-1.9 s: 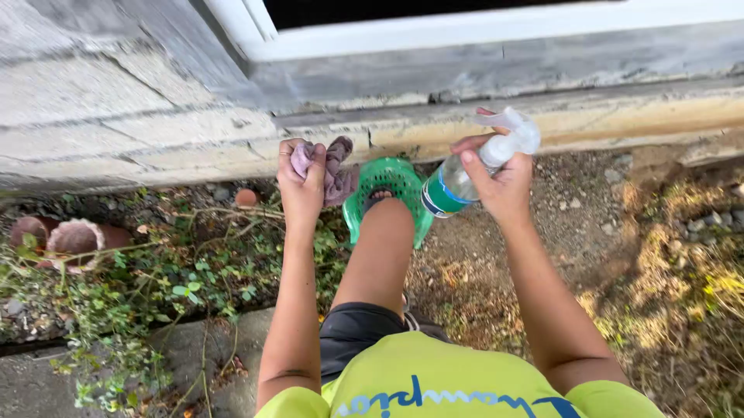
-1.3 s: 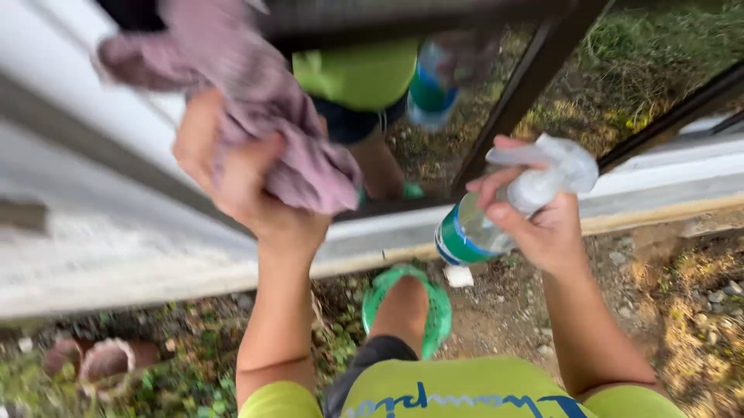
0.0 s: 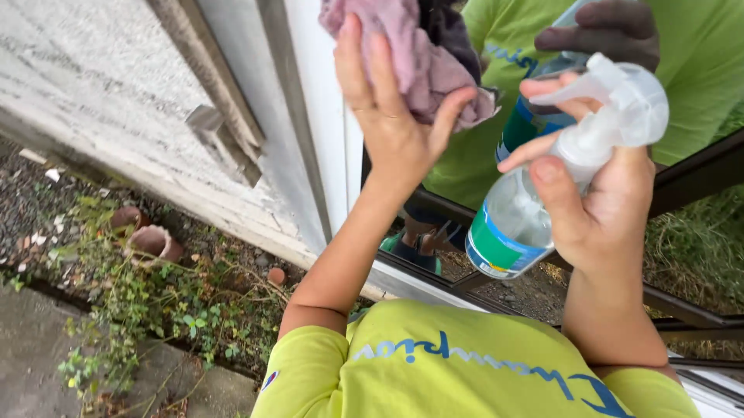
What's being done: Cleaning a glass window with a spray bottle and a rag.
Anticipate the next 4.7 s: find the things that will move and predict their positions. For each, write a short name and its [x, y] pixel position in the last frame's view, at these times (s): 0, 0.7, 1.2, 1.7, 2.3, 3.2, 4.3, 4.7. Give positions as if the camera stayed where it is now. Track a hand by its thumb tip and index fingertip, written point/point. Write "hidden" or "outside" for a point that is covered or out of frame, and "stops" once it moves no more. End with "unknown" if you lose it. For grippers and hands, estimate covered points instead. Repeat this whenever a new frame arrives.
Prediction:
pink rag: [416, 60] [330, 129] [345, 133] [364, 87] [436, 52] [459, 82] outside [422, 8]
clear spray bottle with green and blue label: [549, 188] [425, 126] [440, 120] [552, 147] [634, 185] [603, 184] [482, 165] [488, 158]
left hand: [469, 85]/[380, 37] [337, 150]/[308, 125] [351, 151]/[323, 126] [380, 109]/[333, 79] [451, 74]/[404, 32] [456, 106]/[447, 83] [416, 22]/outside [432, 14]/outside
right hand: [547, 156]/[586, 81] [414, 40]/[437, 2] [441, 40]/outside [579, 68]/[619, 20] [714, 127]/outside [661, 110]/[704, 60] [488, 106]/[511, 52] [492, 104]/[523, 46]

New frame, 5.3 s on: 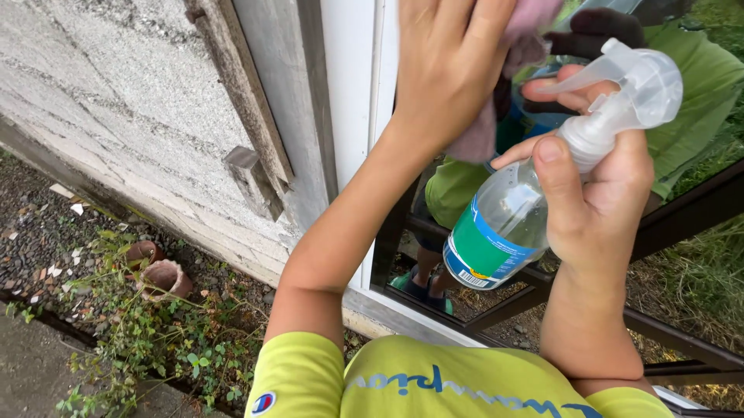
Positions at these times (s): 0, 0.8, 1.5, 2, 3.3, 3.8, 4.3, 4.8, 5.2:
pink rag: [502, 58] [638, 62] outside [717, 127] [609, 112] [494, 95] outside [461, 32] [427, 155]
clear spray bottle with green and blue label: [537, 192] [591, 217] [689, 262] [696, 280] [632, 257] [602, 240] [549, 234] [533, 219] [513, 184]
left hand: [493, 29]/outside [611, 78]/[666, 16] outside [700, 147]/outside [593, 124]/[626, 83] [492, 109]/[495, 85] outside [483, 60]/[480, 16] [444, 172]/[438, 162]
right hand: [547, 138]/[575, 72] [630, 172]/[653, 127] outside outside [663, 216]/[693, 164] [623, 193]/[649, 141] [568, 186]/[586, 128] [539, 174]/[563, 110] [502, 114]/[532, 54]

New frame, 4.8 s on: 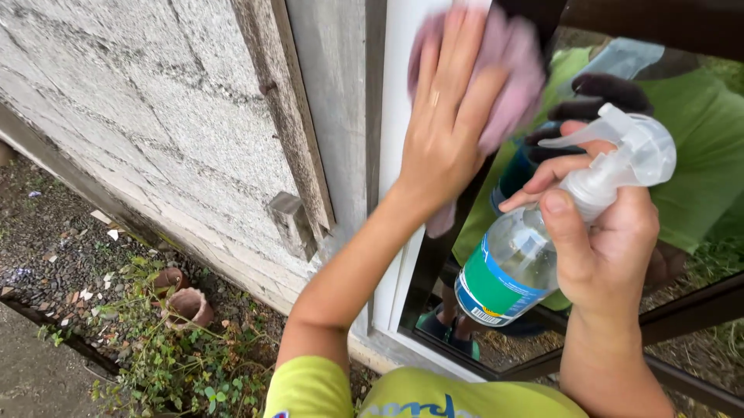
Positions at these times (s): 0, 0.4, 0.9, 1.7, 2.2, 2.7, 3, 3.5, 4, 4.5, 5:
pink rag: [482, 79] [448, 180] [412, 194] [432, 144] [421, 179] [415, 175] [420, 151] [484, 163] [544, 129] [609, 137] [580, 138]
clear spray bottle with green and blue label: [544, 232] [526, 200] [470, 228] [485, 236] [492, 234] [482, 237] [488, 232] [536, 230] [574, 261] [608, 261] [593, 250]
left hand: [500, 101]/[498, 67] [463, 196]/[458, 186] [419, 204]/[404, 188] [463, 163]/[426, 143] [427, 176]/[414, 153] [459, 103]/[438, 96] [444, 163]/[428, 125] [487, 170]/[507, 136] [558, 148]/[571, 95] [616, 155]/[624, 94] [570, 139]/[571, 109]
right hand: [548, 192]/[568, 143] [517, 142]/[541, 97] [444, 177]/[457, 162] [477, 196]/[491, 172] [489, 191]/[499, 168] [474, 194]/[486, 161] [484, 191]/[495, 156] [541, 190]/[554, 162] [592, 222]/[603, 195] [642, 226]/[653, 201] [620, 216]/[636, 185]

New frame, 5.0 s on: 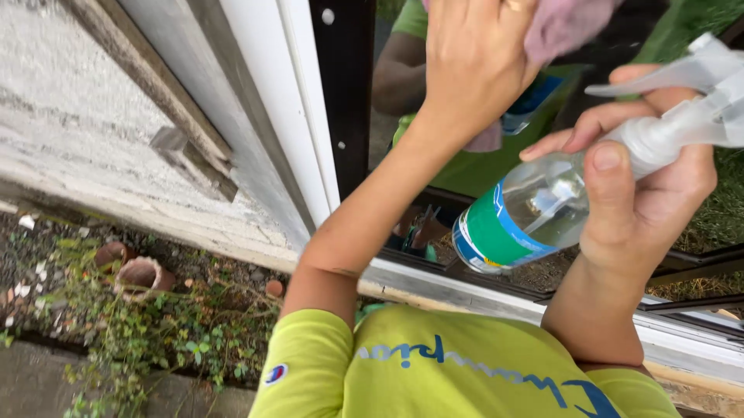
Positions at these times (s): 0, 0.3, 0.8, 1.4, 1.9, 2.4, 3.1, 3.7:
pink rag: [546, 29] [426, 146] [378, 167] [379, 135] [360, 124] [335, 170] [331, 170] [346, 119]
clear spray bottle with green and blue label: [570, 192] [527, 186] [468, 186] [416, 191] [404, 196] [364, 189] [341, 191] [383, 193]
left hand: [533, 32]/outside [430, 148]/[427, 111] [376, 175]/[378, 146] [376, 144]/[369, 110] [348, 129]/[328, 104] [348, 178]/[320, 154] [352, 179]/[314, 153] [358, 118]/[312, 89]
right hand: [605, 150]/[621, 93] [553, 150]/[571, 91] [487, 147]/[500, 92] [415, 157]/[436, 105] [403, 158]/[425, 113] [338, 150]/[351, 112] [311, 146]/[325, 124] [363, 152]/[381, 123]

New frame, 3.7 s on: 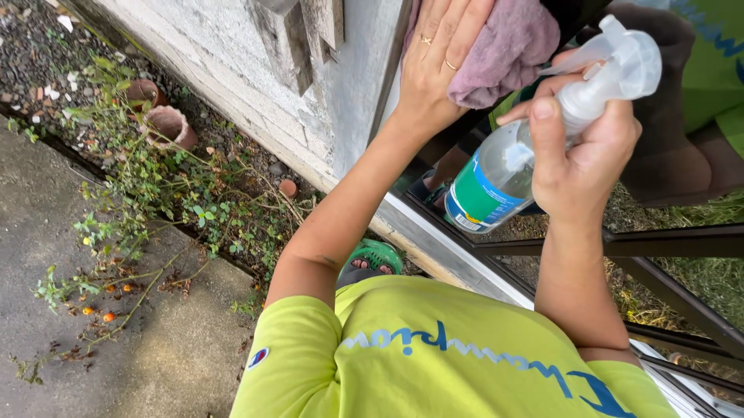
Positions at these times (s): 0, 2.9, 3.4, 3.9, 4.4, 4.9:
pink rag: [494, 49] [720, 197] [706, 123] [725, 94] outside outside
clear spray bottle with green and blue label: [529, 151] outside outside outside outside outside
left hand: [500, 53]/outside [705, 201]/outside outside outside outside outside
right hand: [543, 96]/[563, 68] outside outside outside outside outside

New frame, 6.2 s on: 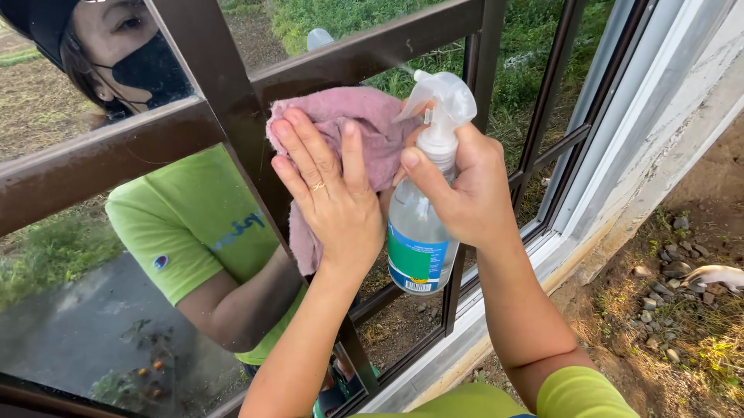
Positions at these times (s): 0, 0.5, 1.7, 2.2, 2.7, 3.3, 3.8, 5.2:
pink rag: [346, 145] [387, 105] [347, 145] [463, 119] [507, 147] [541, 170] [492, 258] [435, 290]
clear spray bottle with green and blue label: [425, 203] [458, 204] [446, 220] [486, 231] [551, 254] [563, 271] [538, 289] [502, 314]
left hand: [358, 153]/[345, 126] [385, 106]/[374, 47] [332, 150]/[320, 108] [438, 119]/[424, 72] unknown
right hand: [406, 153]/[411, 127] [451, 146]/[457, 126] [442, 167]/[447, 141] [487, 177]/[496, 150] [560, 198]/[571, 178] [572, 219]/[583, 198] [535, 247]/[546, 239] [497, 280]/[500, 253]

